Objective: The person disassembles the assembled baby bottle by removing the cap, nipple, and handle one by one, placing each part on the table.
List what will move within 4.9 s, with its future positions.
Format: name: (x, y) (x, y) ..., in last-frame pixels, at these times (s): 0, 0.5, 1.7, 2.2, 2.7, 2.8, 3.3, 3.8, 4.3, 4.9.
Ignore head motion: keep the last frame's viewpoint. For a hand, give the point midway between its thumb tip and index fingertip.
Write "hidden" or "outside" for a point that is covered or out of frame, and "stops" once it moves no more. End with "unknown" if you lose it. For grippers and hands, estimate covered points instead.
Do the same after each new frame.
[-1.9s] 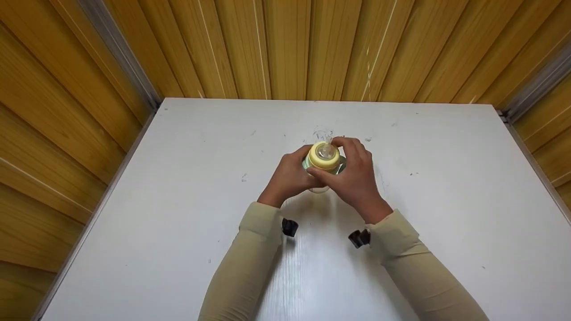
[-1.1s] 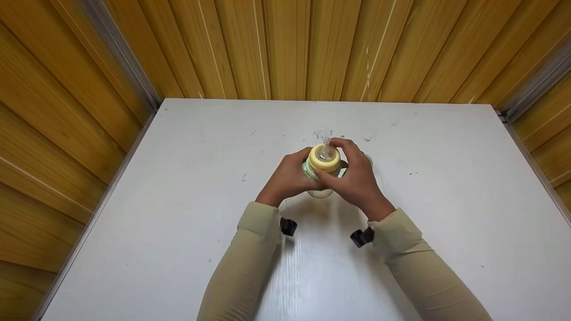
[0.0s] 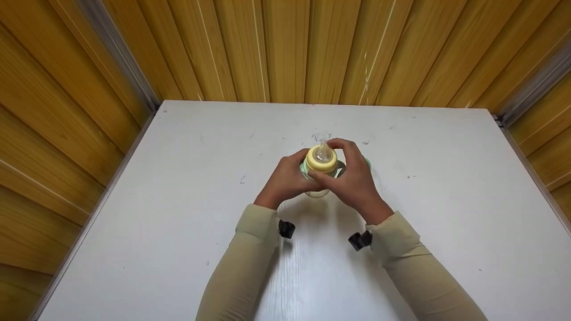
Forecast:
yellow collar with clear nipple: (322, 158) (324, 159) (323, 162) (322, 159) (323, 159) (323, 160) (323, 160) (326, 159) (332, 158) (335, 160)
clear baby bottle with green handle: (318, 178) (319, 178) (318, 183) (317, 180) (318, 180) (318, 180) (318, 182) (314, 181) (310, 179) (305, 178)
left hand: (331, 171) (332, 171) (332, 175) (331, 172) (331, 173) (331, 173) (332, 176) (329, 177) (325, 178) (319, 177)
right hand: (324, 161) (325, 161) (326, 164) (323, 162) (324, 163) (324, 163) (325, 163) (328, 161) (334, 161) (335, 163)

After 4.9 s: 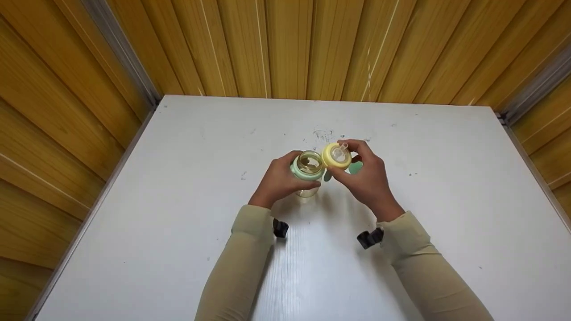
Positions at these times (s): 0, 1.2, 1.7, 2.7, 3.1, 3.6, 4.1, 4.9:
yellow collar with clear nipple: (337, 156) (337, 165) (338, 168) (342, 175) stops
right hand: (338, 159) (339, 170) (340, 173) (346, 179) (346, 181) (346, 185) (345, 184) (344, 179)

